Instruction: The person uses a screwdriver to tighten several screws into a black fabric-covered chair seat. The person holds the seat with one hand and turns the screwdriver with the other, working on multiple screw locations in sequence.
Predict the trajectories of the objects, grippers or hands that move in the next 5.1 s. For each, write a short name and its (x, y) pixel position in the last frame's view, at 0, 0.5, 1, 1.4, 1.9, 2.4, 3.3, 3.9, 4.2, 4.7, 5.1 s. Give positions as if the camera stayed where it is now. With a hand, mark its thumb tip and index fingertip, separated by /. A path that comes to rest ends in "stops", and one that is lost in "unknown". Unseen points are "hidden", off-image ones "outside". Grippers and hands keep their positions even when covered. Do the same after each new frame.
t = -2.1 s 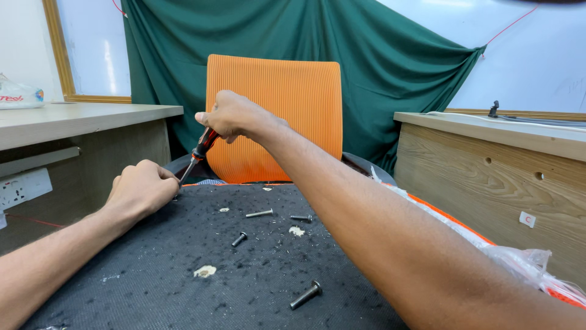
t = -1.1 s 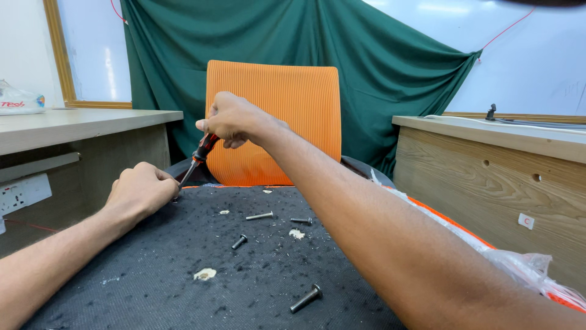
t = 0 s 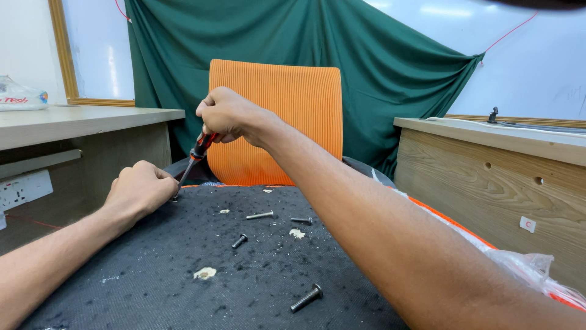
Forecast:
right hand: (205, 122)/(205, 124) (212, 125)/(210, 123) (201, 126)/(208, 131) (200, 118)/(219, 131) (202, 122)/(204, 115) (190, 116)/(208, 128) (202, 114)/(209, 118) (198, 121)/(203, 135) (193, 115)/(215, 133) (203, 117)/(226, 132) (201, 119)/(238, 123)

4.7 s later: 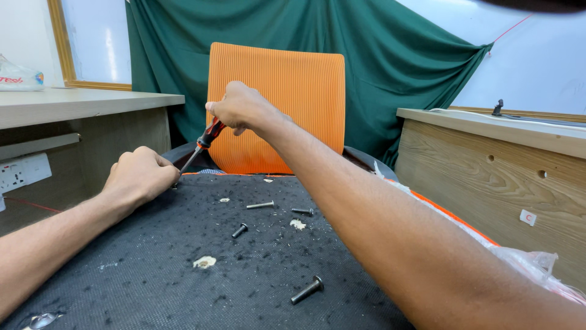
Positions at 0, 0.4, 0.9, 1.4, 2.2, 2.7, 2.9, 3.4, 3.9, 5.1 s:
right hand: (206, 104)/(229, 120) (204, 106)/(241, 111) (195, 97)/(229, 122) (193, 103)/(199, 109) (199, 108)/(205, 110) (216, 105)/(209, 104) (208, 104)/(218, 113) (215, 108)/(225, 117) (206, 90)/(212, 101) (209, 114)/(212, 117)

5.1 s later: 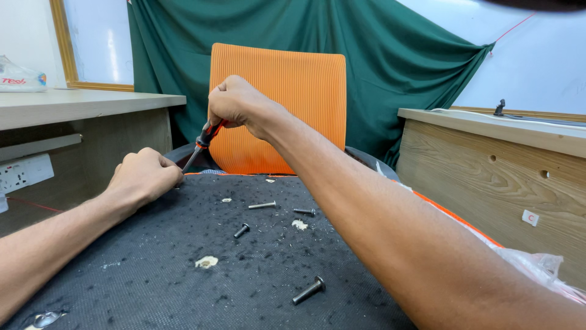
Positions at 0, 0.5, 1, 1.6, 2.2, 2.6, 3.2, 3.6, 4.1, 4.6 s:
right hand: (209, 114)/(212, 117) (213, 107)/(216, 118) (206, 117)/(198, 105) (212, 107)/(231, 123) (208, 109)/(233, 124) (212, 111)/(232, 123) (194, 107)/(214, 120) (197, 112)/(228, 124) (194, 109)/(219, 126) (193, 106)/(203, 100)

